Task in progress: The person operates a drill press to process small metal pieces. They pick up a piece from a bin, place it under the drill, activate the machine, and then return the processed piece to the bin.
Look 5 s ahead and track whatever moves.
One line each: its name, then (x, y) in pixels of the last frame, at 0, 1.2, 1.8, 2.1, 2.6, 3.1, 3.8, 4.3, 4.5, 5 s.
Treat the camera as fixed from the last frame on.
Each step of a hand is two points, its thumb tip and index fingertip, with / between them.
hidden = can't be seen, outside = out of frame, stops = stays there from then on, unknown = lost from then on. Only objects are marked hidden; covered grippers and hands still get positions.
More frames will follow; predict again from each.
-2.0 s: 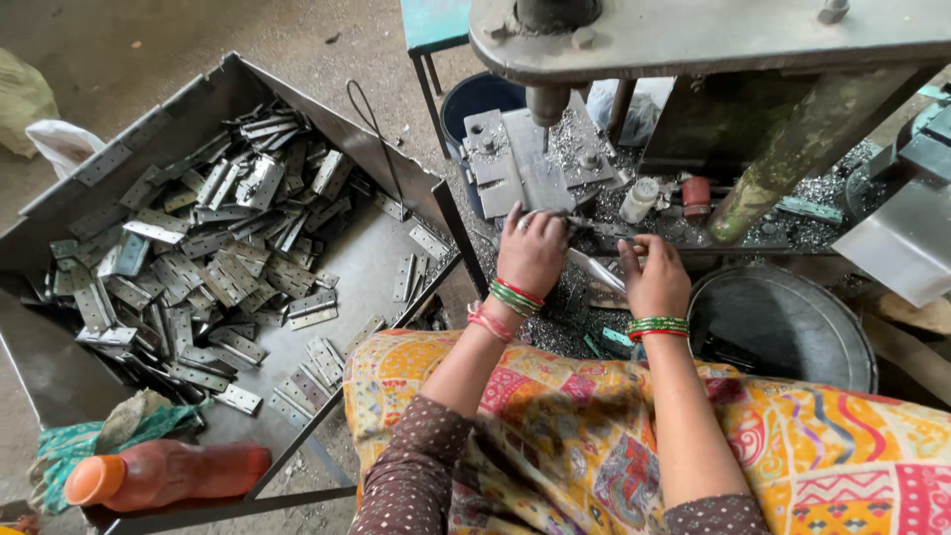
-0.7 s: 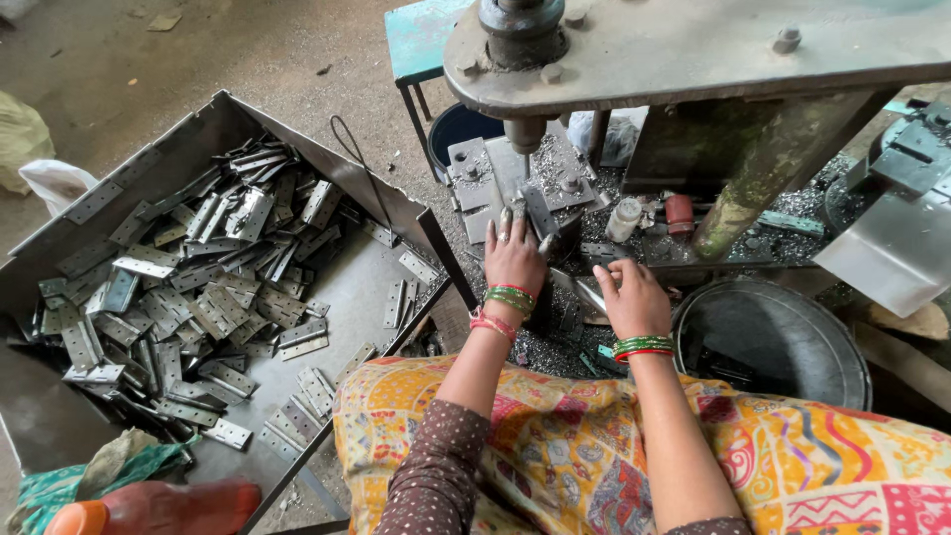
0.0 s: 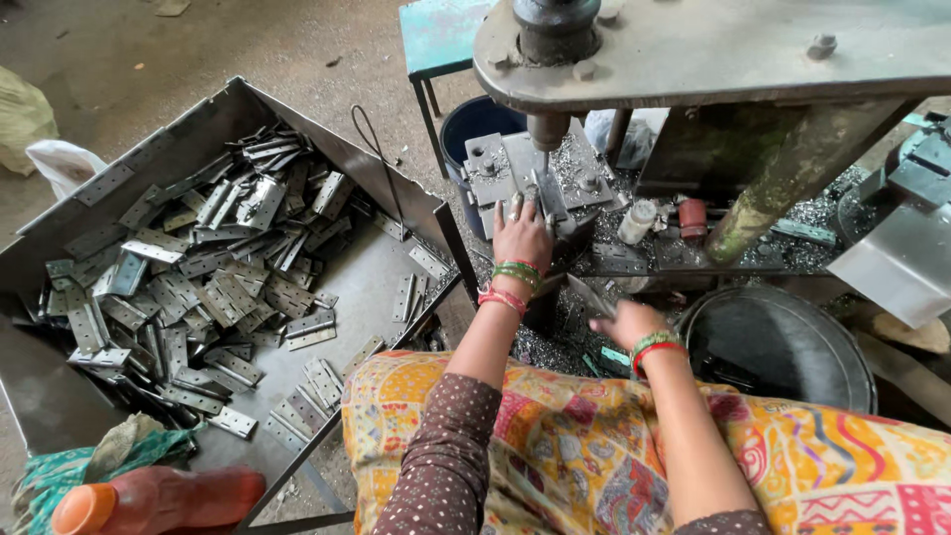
metal drill press lever: (585, 294) (585, 280) (596, 273) (613, 260) (620, 262) (607, 272) (592, 278) stops
steel hinge: (547, 195) (530, 154) stops
brassy steel hinge: (309, 330) (309, 330) (309, 330) (316, 307) (348, 310) (339, 292) (558, 212) (554, 188) (555, 194) (551, 170)
tarnished steel hinge: hidden hidden hidden (296, 280) (317, 280) hidden hidden hidden hidden hidden
left hand: (547, 219)/(537, 210) (534, 192)/(534, 193) (380, 251)/(377, 233) (329, 297)/(295, 299) (352, 301)/(328, 279) (358, 307)/(365, 293) (568, 244)/(544, 210) (559, 213)/(540, 204) (545, 230)/(541, 218) (535, 200)/(538, 196)
right hand: (590, 319)/(615, 313) (593, 314)/(619, 310) (634, 268)/(648, 264) (673, 263)/(678, 262) (670, 267)/(681, 264) (642, 270)/(661, 274) (609, 265)/(624, 268) (610, 266)/(626, 270) stops

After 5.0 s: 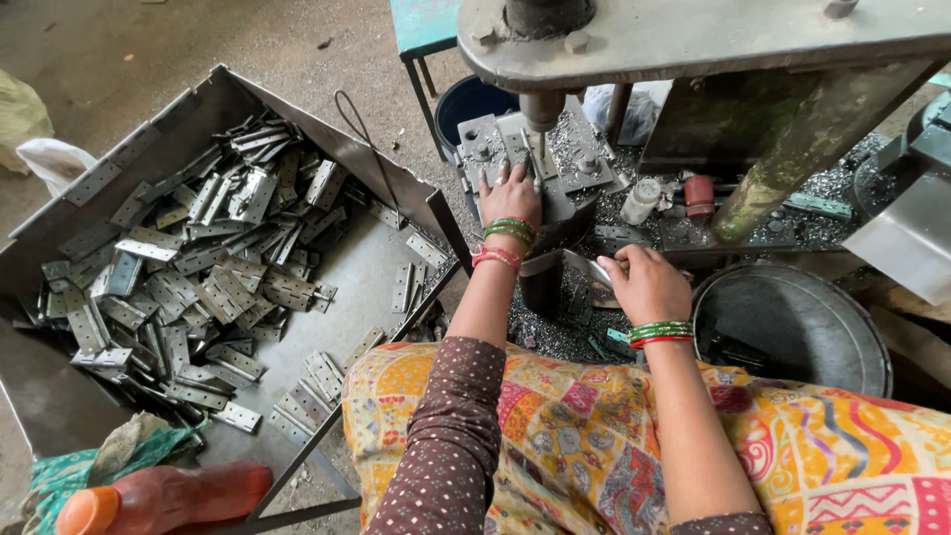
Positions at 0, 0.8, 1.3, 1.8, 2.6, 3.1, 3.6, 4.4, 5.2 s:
metal drill press lever: (587, 266) (587, 281) (587, 293) (585, 287) (590, 274) (592, 271) (592, 283) (587, 292) (584, 272)
brassy steel hinge: (538, 159) (529, 154) (527, 161) (519, 141) hidden hidden hidden hidden hidden
tarnished steel hinge: hidden hidden hidden hidden (570, 223) (529, 190) (549, 186) (539, 190) (522, 151)
left hand: (526, 190)/(529, 185) (524, 190)/(529, 186) (531, 199)/(531, 193) (525, 177)/(526, 179) (547, 237)/(546, 224) (528, 217)/(508, 183) (554, 210)/(539, 203) (547, 215)/(538, 211) (529, 180)/(527, 181)
right hand: (604, 261)/(622, 263) (600, 307)/(619, 302) (603, 317)/(626, 320) (598, 315)/(620, 317) (622, 243)/(636, 245) (621, 246)/(634, 249) (594, 311)/(626, 295) (596, 322)/(616, 306) (590, 304)/(614, 297)

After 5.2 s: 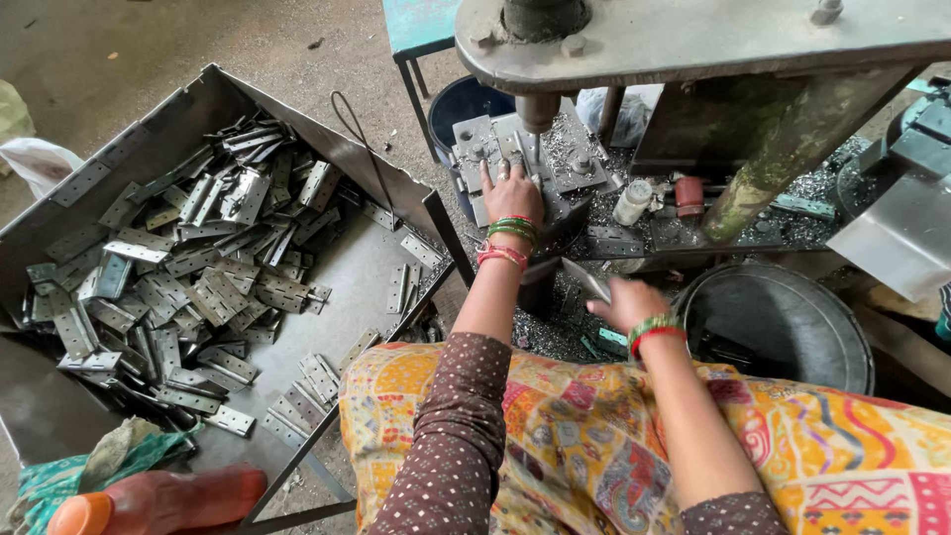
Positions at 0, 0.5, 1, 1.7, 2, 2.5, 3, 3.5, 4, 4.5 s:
metal drill press lever: (582, 276) (585, 278) (613, 272) (615, 257) (607, 260) (586, 277) (594, 276) stops
small stack of steel hinges: (319, 376) (319, 376) (319, 376) (327, 370) (314, 367) (398, 235) (527, 204) (556, 192) (559, 210) (546, 203)
left hand: (528, 186)/(525, 187) (534, 187)/(530, 194) (456, 235)/(447, 219) (326, 355)/(319, 353) (319, 368)/(299, 359) (409, 239)/(399, 212) (519, 245)/(517, 213) (550, 205)/(549, 185) (573, 238)/(570, 219) (566, 232)/(546, 230)
right hand: (589, 309)/(612, 301) (594, 313)/(616, 305) (634, 283)/(655, 285) (661, 260)/(665, 257) (650, 265)/(660, 261) (610, 271)/(629, 270) stops

